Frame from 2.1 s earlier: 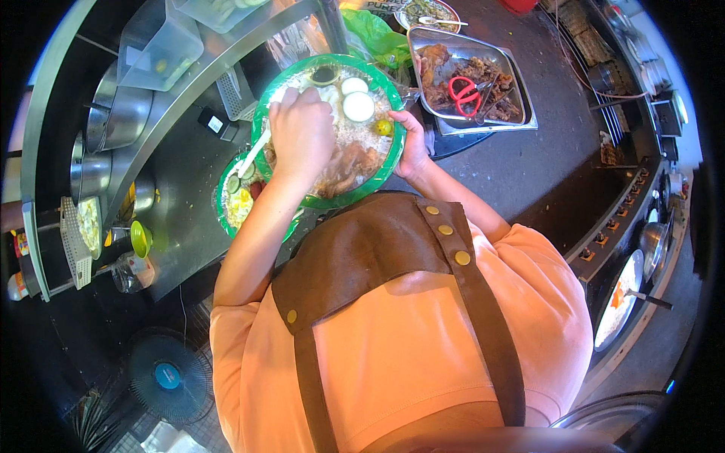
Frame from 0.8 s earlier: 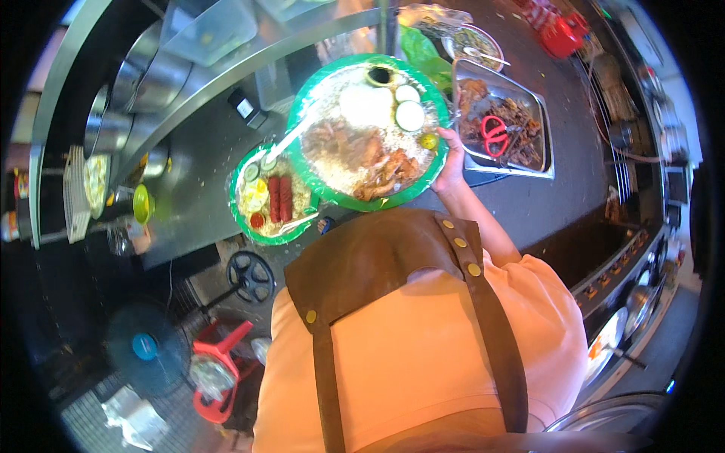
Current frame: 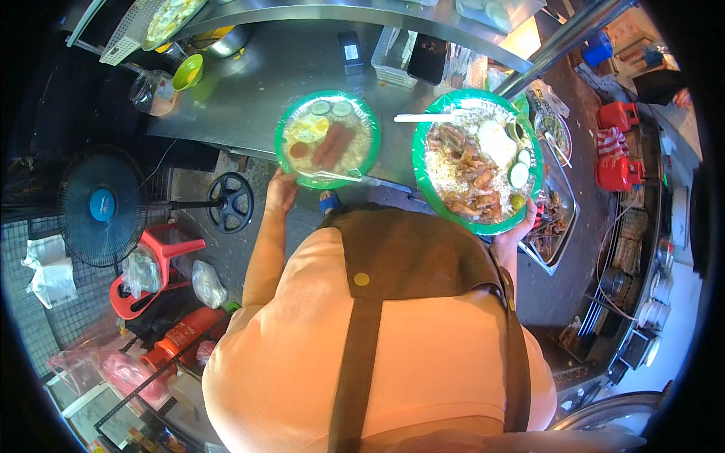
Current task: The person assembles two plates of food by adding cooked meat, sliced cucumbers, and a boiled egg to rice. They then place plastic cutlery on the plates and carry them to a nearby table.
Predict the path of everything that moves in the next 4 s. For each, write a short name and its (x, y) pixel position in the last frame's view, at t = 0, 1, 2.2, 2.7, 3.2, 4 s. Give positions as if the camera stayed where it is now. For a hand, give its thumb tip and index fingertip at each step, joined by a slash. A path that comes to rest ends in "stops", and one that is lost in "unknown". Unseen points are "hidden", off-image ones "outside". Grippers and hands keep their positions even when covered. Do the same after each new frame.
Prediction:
green plate of rice and chopped meat: (477, 162) (441, 167) (48, 179) (41, 165) (50, 210) (52, 222)
green plate of rice and red sausages: (327, 139) (255, 222) (142, 365) (106, 338) (76, 307) (54, 250)
white plastic cutlery: (425, 118) (369, 126) (33, 199) (30, 174) (37, 186) (42, 195)
left hand: (296, 174)/(295, 160) (284, 236)/(285, 218) (178, 370)/(176, 364) (138, 343)/(137, 338) (105, 312)/(104, 306) (80, 247)/(80, 238)
right hand: (530, 200)/(518, 180) (510, 209)/(491, 184) (44, 179)/(47, 176) (40, 178)/(42, 166) (46, 246)/(45, 230) (48, 251)/(46, 242)

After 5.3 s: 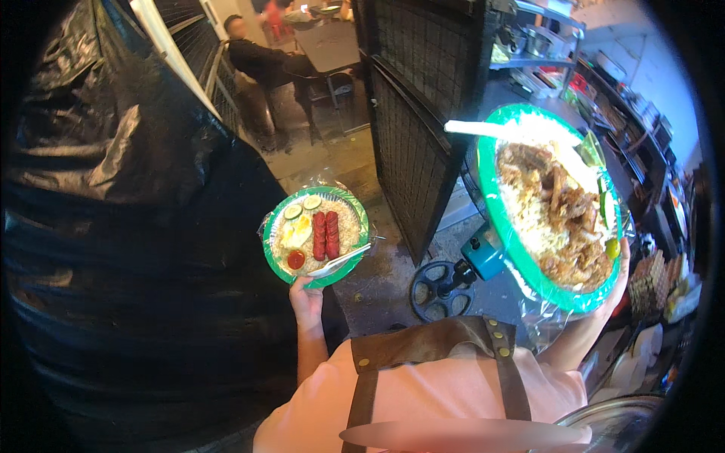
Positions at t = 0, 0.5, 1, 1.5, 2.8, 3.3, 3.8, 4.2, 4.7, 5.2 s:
green plate of rice and chopped meat: (551, 207) (641, 219) (677, 245) (675, 233) (573, 117) (558, 109) stops
green plate of rice and red sausages: (316, 236) (329, 235) (458, 211) (602, 151) (540, 122) (529, 114) stops
white plastic cutlery: (481, 129) (626, 137) (673, 197) (674, 196) (557, 106) (545, 107) (546, 109) (546, 109) hidden hidden
pale cleaning cloth: hidden hidden hidden hidden (578, 119) (578, 119) (576, 116) (615, 167) (565, 220) (554, 337)
left hand: (310, 278)/(307, 259) (337, 297)/(325, 263) (504, 320)/(494, 284) (648, 214)/(638, 192) (567, 125)/(556, 120) (552, 111)/(542, 112) (538, 100)/(532, 104) (574, 177)/(567, 177) (597, 263)/(587, 269) (556, 343)/(553, 345)
right hand: (619, 242)/(602, 222) (676, 269)/(672, 251) (692, 280)/(690, 266) (691, 258)/(688, 249) (595, 114)/(588, 111) (578, 95)/(572, 96) (586, 111)/(586, 110) (612, 163)/(609, 164) (590, 231)/(588, 234) (587, 301)/(577, 311)

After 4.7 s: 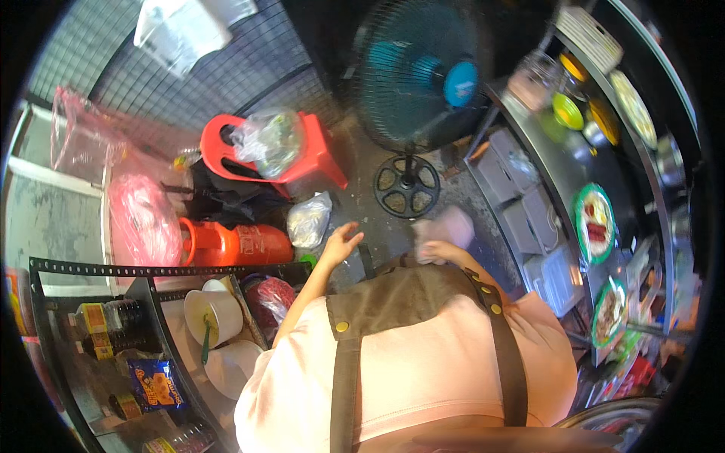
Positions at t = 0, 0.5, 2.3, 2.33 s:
pale cleaning cloth: (445, 230) (298, 241) (370, 12) (375, 10)
left hand: (363, 236)/(355, 223) (278, 216)/(279, 220) outside outside
right hand: (426, 253)/(424, 255) (290, 185)/(280, 172) (330, 28)/(336, 32) (335, 26)/(340, 29)

